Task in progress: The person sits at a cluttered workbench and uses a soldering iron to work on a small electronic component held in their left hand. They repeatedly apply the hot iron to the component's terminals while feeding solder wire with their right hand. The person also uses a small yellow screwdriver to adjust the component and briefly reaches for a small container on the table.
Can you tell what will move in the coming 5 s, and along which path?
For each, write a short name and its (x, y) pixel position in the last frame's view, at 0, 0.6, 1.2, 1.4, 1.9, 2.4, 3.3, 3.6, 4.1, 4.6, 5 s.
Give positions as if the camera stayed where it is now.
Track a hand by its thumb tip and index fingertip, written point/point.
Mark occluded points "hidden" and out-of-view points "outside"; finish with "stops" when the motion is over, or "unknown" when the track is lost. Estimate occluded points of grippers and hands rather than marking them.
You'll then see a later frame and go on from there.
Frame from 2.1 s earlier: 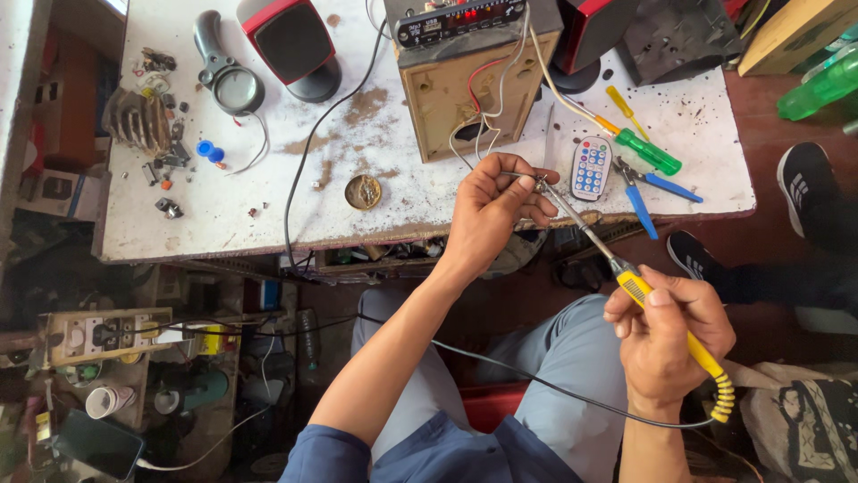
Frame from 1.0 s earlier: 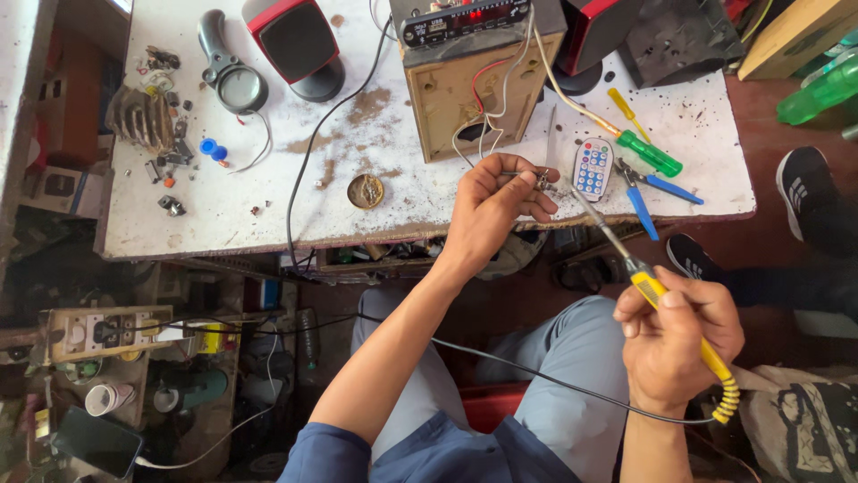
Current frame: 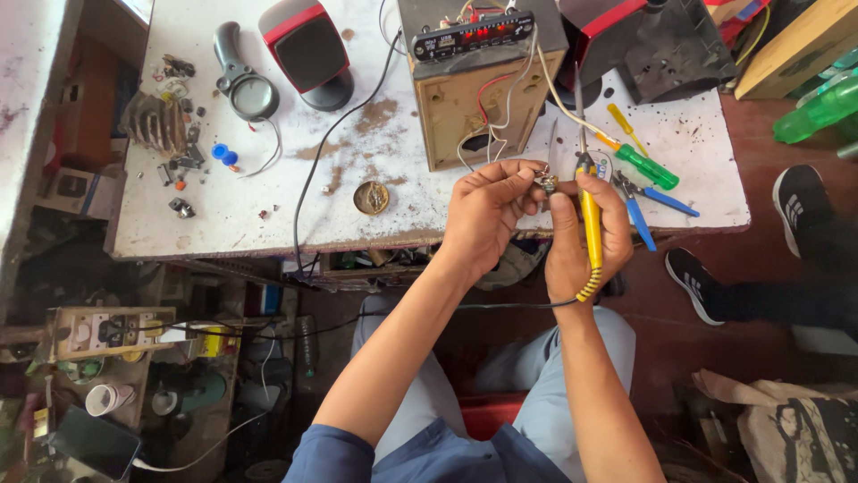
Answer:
yellow soldering iron: (589, 195) (591, 197) (639, 229) (685, 259) (662, 302) (652, 287) (648, 285) (655, 285) (616, 205) (704, 193) (700, 189)
small metal potentiometer: (547, 182) (546, 189) (551, 191) (550, 188) (546, 185) (544, 187) (542, 187) (542, 187) (557, 193) (588, 188) (613, 184)
left hand: (524, 174)/(538, 169) (530, 176)/(540, 181) (534, 178)/(536, 181) (536, 183)/(536, 186) (528, 191)/(532, 192) (527, 193)/(532, 193) (524, 194)/(527, 191) (523, 193)/(528, 190) (531, 177)/(536, 178) (521, 178)/(523, 169) (516, 172)/(515, 167)
right hand: (557, 198)/(583, 178) (562, 196)/(586, 178) (633, 238)/(642, 206) (695, 271)/(706, 241) (668, 307)/(665, 297) (656, 294)/(655, 277) (650, 287)/(650, 275) (660, 290)/(659, 275) (581, 209)/(604, 188) (663, 184)/(692, 173) (671, 180)/(693, 169)

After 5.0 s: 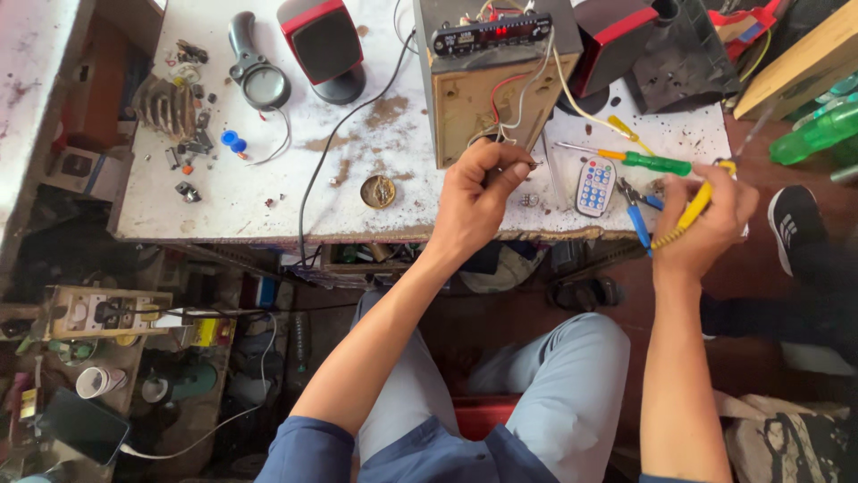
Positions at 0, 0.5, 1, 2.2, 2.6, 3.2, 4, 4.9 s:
yellow soldering iron: (705, 192) (607, 195) (596, 188) (597, 197) (591, 191) (580, 193) (581, 186) (570, 199)
small metal potentiometer: (620, 183) (651, 178) stops
left hand: (525, 169)/(524, 163) (529, 178)/(531, 175) (534, 186)/(530, 182) (526, 189)/(524, 185) (525, 195)/(524, 178) (523, 181)/(522, 179) (520, 188)/(519, 187) (511, 200)/(511, 196)
right hand: (676, 182)/(699, 172) (567, 195)/(591, 180) (546, 188)/(580, 176) (546, 192)/(572, 186) (544, 187)/(568, 182) (535, 192)/(560, 188) (534, 196)/(563, 179) (529, 204)/(555, 199)

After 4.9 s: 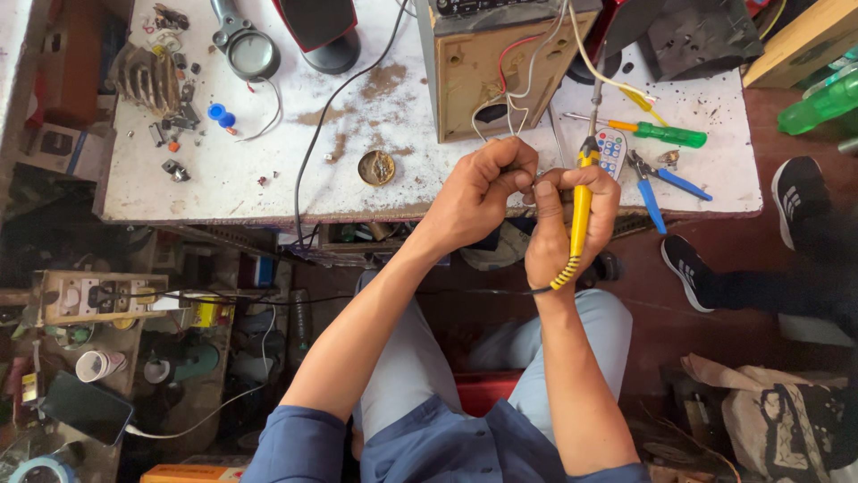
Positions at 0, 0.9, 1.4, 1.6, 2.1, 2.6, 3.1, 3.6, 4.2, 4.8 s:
yellow soldering iron: (586, 178) (581, 203) (628, 220) (622, 227) (599, 220) (631, 187) (619, 180) (615, 180) (612, 184) (622, 189)
small round flux tin: (377, 168) (377, 168) (379, 165) (403, 177) (542, 210) (575, 172) (564, 167) (561, 167) (557, 170) (570, 176)
small green circuit board with wires: hidden (478, 166) (489, 169) (489, 169) (489, 169) (510, 165) hidden hidden hidden hidden
left hand: (523, 179)/(522, 175) (516, 189)/(522, 177) (378, 186)/(358, 127) (414, 193)/(378, 143) (568, 234)/(512, 155) (517, 149)/(529, 137) (540, 170)/(550, 160) (525, 174)/(548, 164) (523, 168)/(547, 158) (524, 163)/(542, 148)
right hand: (541, 184)/(570, 179) (541, 193)/(567, 192) (593, 216)/(609, 211) (580, 221)/(599, 217) (532, 230)/(583, 216) (547, 197)/(611, 175) (538, 189)/(595, 172) (535, 192)/(593, 172) (532, 193)/(587, 177) (543, 196)/(600, 181)

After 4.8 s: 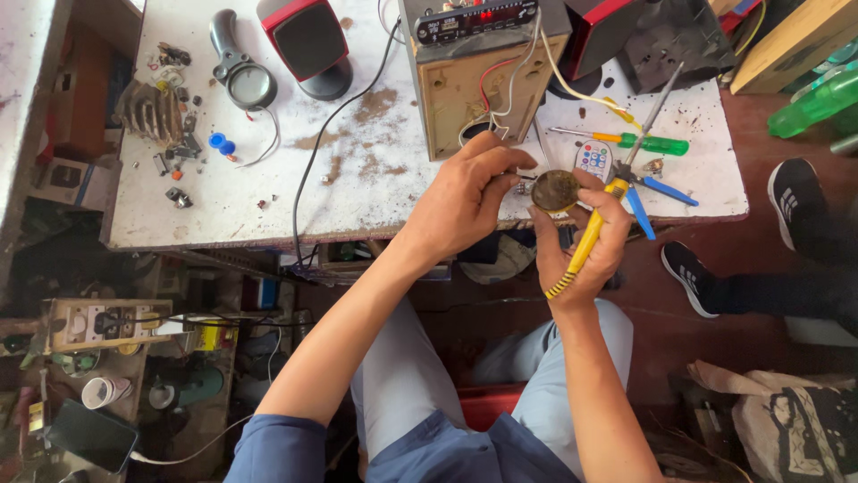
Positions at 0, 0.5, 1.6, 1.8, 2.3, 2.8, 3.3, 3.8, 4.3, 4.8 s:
yellow soldering iron: (607, 201) (548, 274) (594, 182) (592, 183) (591, 180) (569, 198) (604, 197) (608, 191) (615, 188) (639, 197)
small round flux tin: (555, 190) (494, 260) (391, 196) stops
small metal potentiometer: (523, 188) (523, 188) hidden hidden hidden (527, 191) (541, 192) (540, 185) stops
left hand: (511, 179)/(527, 165) (505, 297)/(482, 238) (526, 171)/(532, 164) (519, 173)/(526, 168) (511, 174)/(519, 172) (500, 193)/(503, 185) (517, 192)/(518, 183) (524, 189)/(524, 191) stops
right hand: (533, 209)/(585, 194) (481, 286)/(533, 270) (536, 184)/(578, 177) (533, 187)/(577, 177) (537, 188)/(576, 174) (534, 203)/(550, 187) (555, 194)/(592, 192) (559, 186)/(598, 179) (560, 185)/(598, 178) (599, 194)/(620, 185)

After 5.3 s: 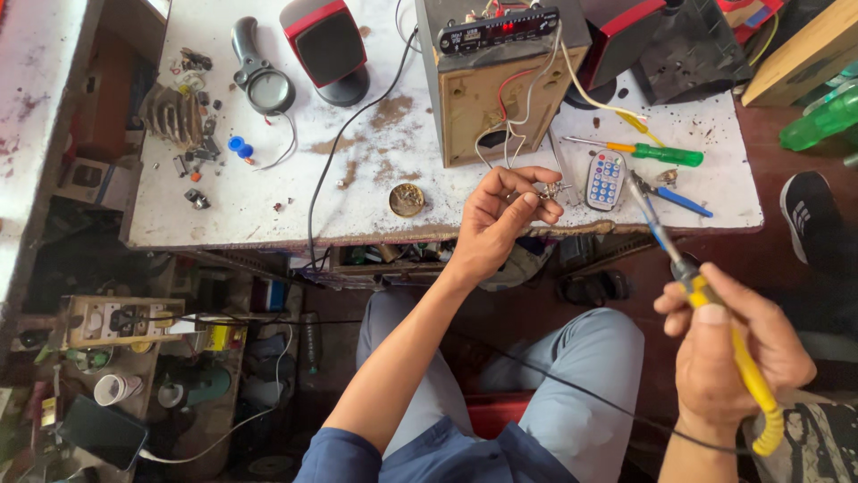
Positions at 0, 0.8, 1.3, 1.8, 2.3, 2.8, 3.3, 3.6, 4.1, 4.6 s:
yellow soldering iron: (708, 303) (620, 319) (615, 314) (615, 315) (629, 317) (626, 321) (618, 315) stops
right hand: (713, 301)/(712, 274) (614, 315)/(625, 286) (609, 310)/(620, 283) (611, 310)/(623, 281) (626, 314)/(640, 287) (624, 315)/(635, 293) (618, 310)/(626, 284) stops

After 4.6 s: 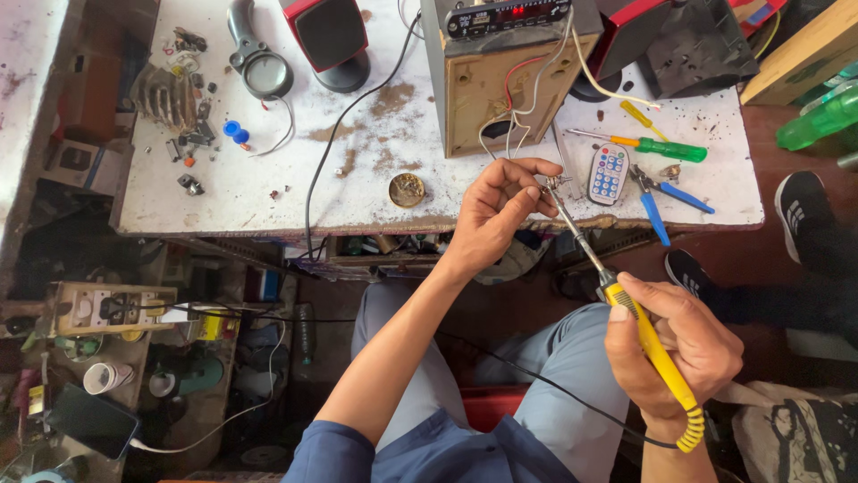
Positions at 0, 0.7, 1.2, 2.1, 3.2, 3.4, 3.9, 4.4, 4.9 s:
yellow soldering iron: (623, 305) (636, 309) (664, 244) (606, 176) (600, 188) (599, 188) (605, 193) (601, 192) (600, 188)
left hand: (532, 190)/(535, 191) (531, 190)/(534, 191) (526, 182)/(529, 182) (524, 180)/(526, 182) (532, 180)/(535, 175) (533, 179)/(535, 179) (530, 184)/(533, 170) (536, 186)/(540, 176) (539, 183)/(543, 175)
right hand: (622, 300)/(633, 274) (633, 306)/(646, 284) (688, 247)/(680, 220) (559, 180)/(581, 174) stops

